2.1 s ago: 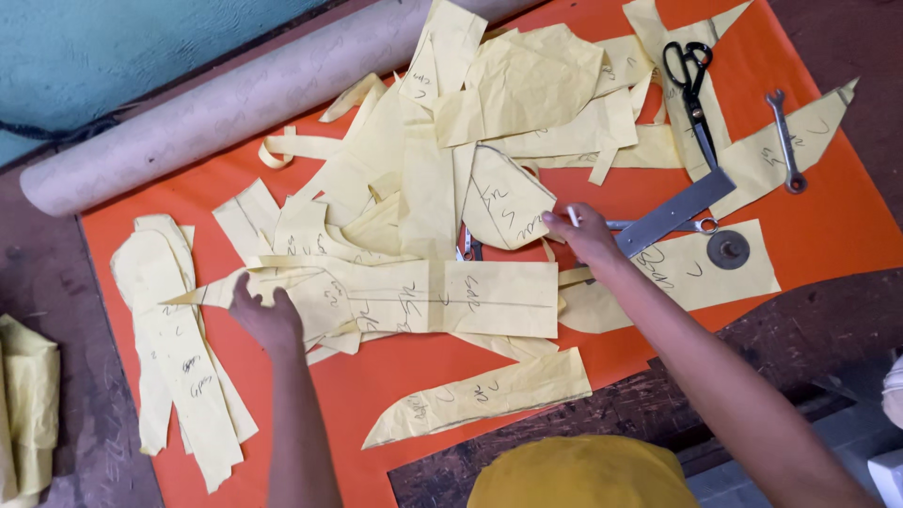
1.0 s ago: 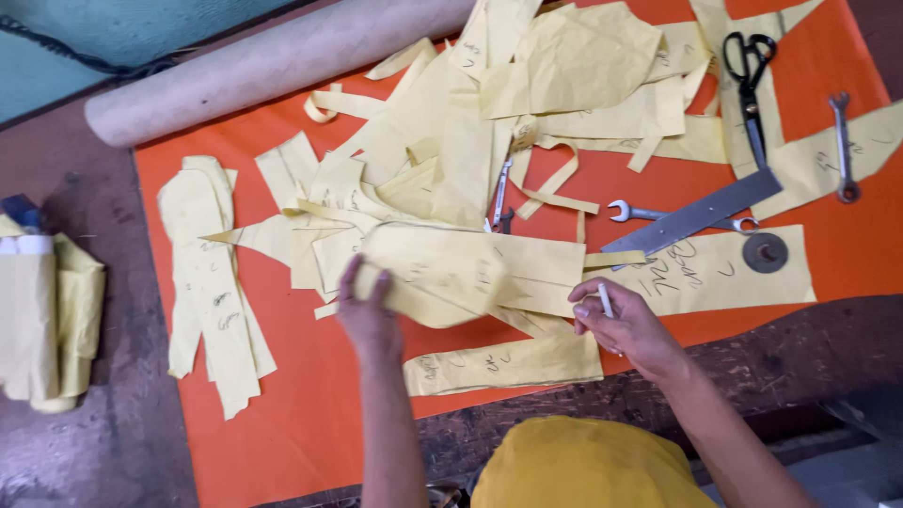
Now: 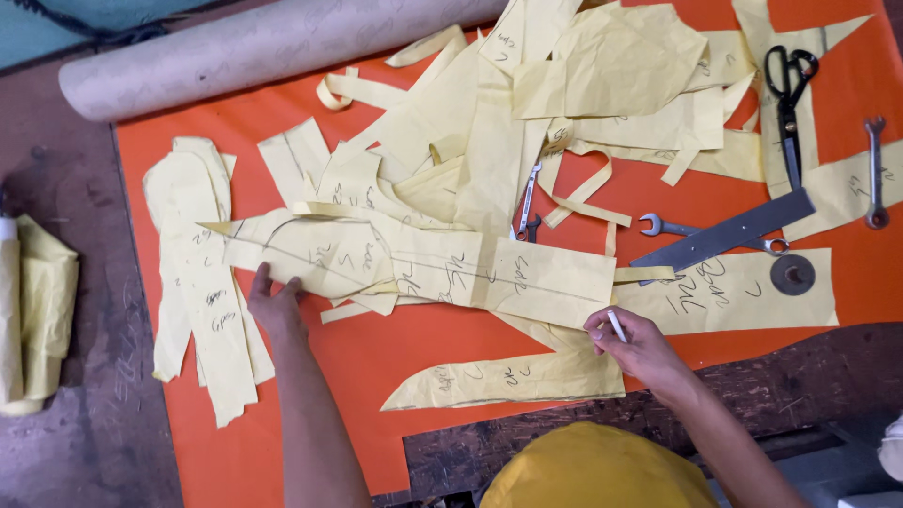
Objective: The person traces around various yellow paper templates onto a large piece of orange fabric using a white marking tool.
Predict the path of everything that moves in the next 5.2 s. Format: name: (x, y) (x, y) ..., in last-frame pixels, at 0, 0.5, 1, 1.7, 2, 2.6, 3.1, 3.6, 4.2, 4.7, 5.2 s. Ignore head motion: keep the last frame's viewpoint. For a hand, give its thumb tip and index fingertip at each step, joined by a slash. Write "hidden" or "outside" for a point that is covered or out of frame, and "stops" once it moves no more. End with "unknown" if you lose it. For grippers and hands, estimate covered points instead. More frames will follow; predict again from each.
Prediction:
long yellow paper template with curved narrow tail: (480, 271) (480, 271) (480, 271) (500, 269) (496, 287) (515, 374) (547, 352) (532, 313) (511, 290) (516, 267) (516, 267)
long tapered yellow paper strip: (581, 209) (581, 209) (581, 209) (581, 209) (581, 209) (581, 209) (581, 209) (581, 209) (581, 209) (571, 208) (575, 186)
left hand: (297, 281)/(266, 265) (349, 296)/(334, 280) (387, 299)/(374, 278) (462, 291)/(449, 271) (488, 318)/(455, 280) (491, 332)/(460, 279) (371, 287)/(333, 242) (303, 258)/(268, 229) (332, 223)/(283, 186) (509, 364)/(511, 338) (501, 346)/(500, 324)
right hand: (597, 334)/(590, 334) (591, 331)/(584, 334) (589, 326)/(578, 331) (578, 323)/(569, 332) (578, 298)/(576, 274) (547, 358)/(552, 347) (636, 352)/(625, 319) (681, 312)/(669, 290) (644, 273)/(648, 265) (572, 180)/(581, 168) (568, 194)/(578, 197)

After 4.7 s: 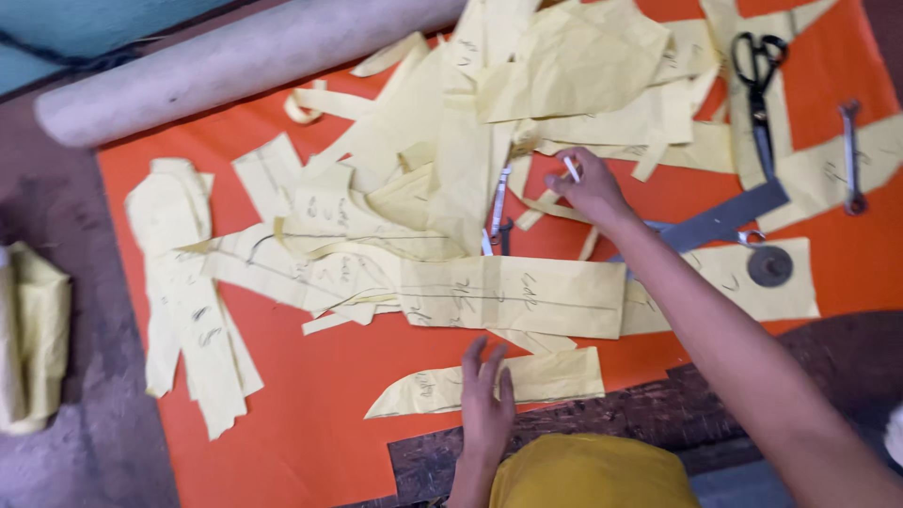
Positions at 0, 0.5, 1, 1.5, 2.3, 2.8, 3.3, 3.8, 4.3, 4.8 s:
long tapered yellow paper strip: (550, 207) (545, 188) (529, 334) (499, 337) (483, 315) (486, 297) (492, 293) stops
left hand: (499, 370)/(498, 344) (486, 355)/(483, 333) (518, 321)/(486, 278) (346, 312)/(318, 282) (280, 291)/(262, 267) (284, 277)/(260, 260) (279, 307)/(258, 295) (483, 377)/(482, 360) (489, 372)/(490, 353) (502, 384)/(504, 366)
right hand: (550, 179)/(558, 166) (540, 196)/(552, 199) (556, 356)/(548, 340) (609, 353)/(606, 333) (663, 327)/(666, 326) (667, 315)/(673, 316) (680, 296)/(677, 302) (631, 263)/(635, 272) (585, 319)/(581, 317) (587, 306)/(584, 305)

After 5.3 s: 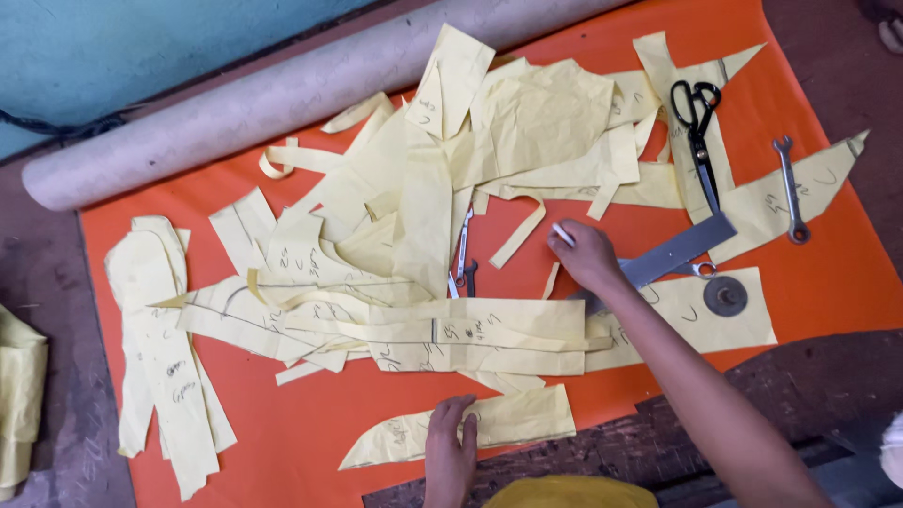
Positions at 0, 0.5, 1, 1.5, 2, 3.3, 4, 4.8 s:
wide crumpled yellow paper template: (533, 120) (552, 126) (525, 354) (478, 343) (412, 363) stops
rounded yellow paper template with square tab: hidden hidden (527, 111) (527, 111) (527, 111) (463, 342) (393, 403) (321, 338)
left hand: (471, 414)/(470, 396) (458, 432)/(455, 408) (452, 360)/(500, 339) (405, 332)/(376, 314) (334, 395)/(288, 394) (419, 364)/(400, 341) (324, 357)/(319, 335) (254, 307)/(215, 290)
right hand: (551, 240)/(558, 240) (453, 168)/(478, 154) (536, 396)/(523, 366) (594, 389)/(585, 366) (558, 170)/(581, 142) (568, 359)/(563, 333) (495, 398)/(490, 385) (508, 370)/(498, 356)

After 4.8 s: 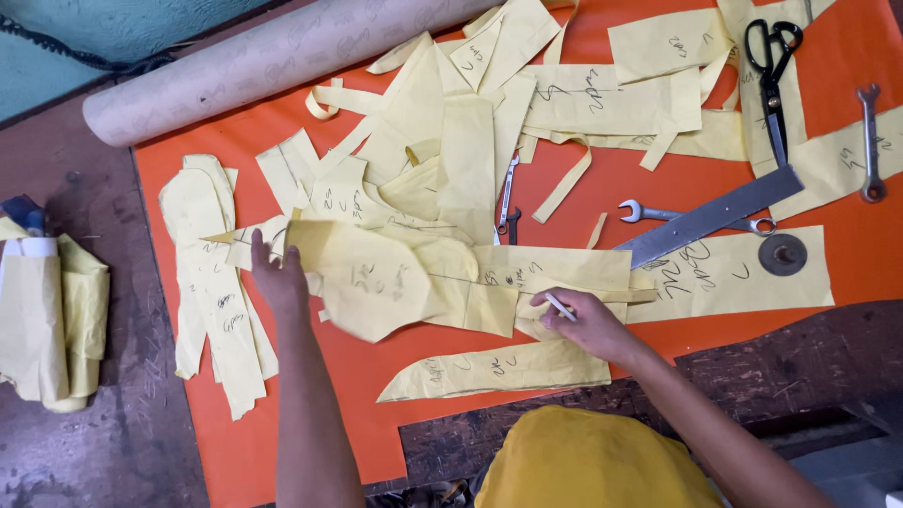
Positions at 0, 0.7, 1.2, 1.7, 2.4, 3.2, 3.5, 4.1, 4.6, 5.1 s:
rounded yellow paper template with square tab: (364, 278) (357, 299) stops
long yellow paper template with curled narrow tail: (586, 99) (586, 99) (612, 121) (637, 235) (564, 294) (494, 283) (500, 286) stops
blade-shaped yellow paper template: (689, 138) (689, 138) (689, 138) (689, 138) (689, 138) (644, 171) (677, 150) (742, 286) (704, 420) (560, 414)
thin bent yellow paper strip: hidden (706, 173) (706, 173) (706, 173) (706, 173) (706, 173) (653, 144) (729, 217) (753, 247) (753, 247)
left hand: (296, 249)/(259, 230) (448, 295)/(423, 265) (469, 325)/(450, 304) (624, 249)/(609, 228) (317, 237)/(321, 207) (388, 322)/(371, 303) (480, 341)/(468, 315) (655, 410)/(649, 372) (622, 334)/(604, 289) (447, 349)/(414, 314)
right hand: (545, 322)/(535, 309) (624, 229)/(632, 214) (698, 166)/(704, 169) (683, 352)/(691, 356) (676, 346)/(674, 343) (678, 176)/(693, 147) (707, 150)/(723, 142) (761, 318)/(775, 307) (707, 445)/(697, 421) (659, 415)/(659, 411)

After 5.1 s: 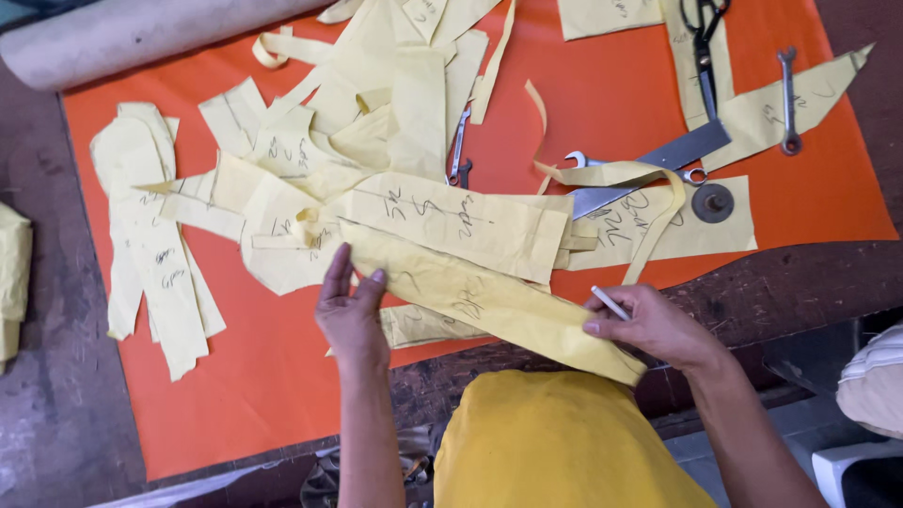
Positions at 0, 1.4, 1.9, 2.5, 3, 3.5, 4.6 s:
blade-shaped yellow paper template: (477, 301) (382, 306) (521, 297) (571, 232) (431, 316) (400, 245) (417, 258)
left hand: (381, 272)/(348, 241) (303, 316)/(252, 294) (466, 297)/(427, 234) (512, 289)/(471, 257) (347, 312)/(300, 312) (319, 275)/(288, 267) (425, 338)/(399, 312)
right hand: (586, 329)/(588, 328) (524, 322)/(534, 325) (529, 339)/(534, 320) (574, 255)/(563, 251) (522, 322)/(523, 318) (493, 229)/(496, 218) (555, 263)/(562, 248)

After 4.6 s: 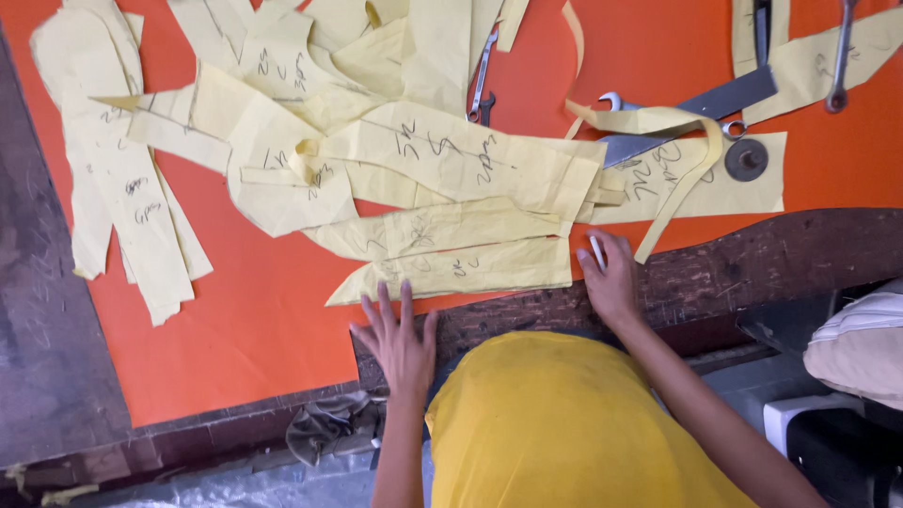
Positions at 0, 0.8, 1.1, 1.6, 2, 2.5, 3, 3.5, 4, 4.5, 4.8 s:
blade-shaped yellow paper template: (435, 229) (435, 229) (435, 229) (435, 229) (434, 260) (507, 261) (521, 279) (499, 297) (229, 106) (191, 90) (182, 111)
blade-shaped yellow paper template with dark outline: (451, 271) (451, 271) (451, 271) (451, 271) (451, 271) (467, 278) (482, 294) (483, 306) (237, 121) (199, 107) (195, 129)
left hand: (431, 318)/(405, 287) (428, 479)/(417, 458) (430, 477)/(420, 459) (424, 471)/(418, 460) (407, 312)/(381, 264) (502, 288)/(499, 248) (506, 308)/(501, 251) (480, 326)/(491, 266) (242, 98)/(198, 60) (286, 133)/(250, 103) (369, 149)/(334, 103)
right hand: (582, 253)/(591, 236) (574, 263)/(579, 266) (564, 260)/(566, 260) (503, 230)/(506, 212) (503, 256)/(506, 246) (581, 252)/(584, 231) (570, 271)/(574, 249) (556, 289)/(559, 267) (530, 278)/(534, 258) (522, 273)/(522, 257) (526, 157)/(535, 142)

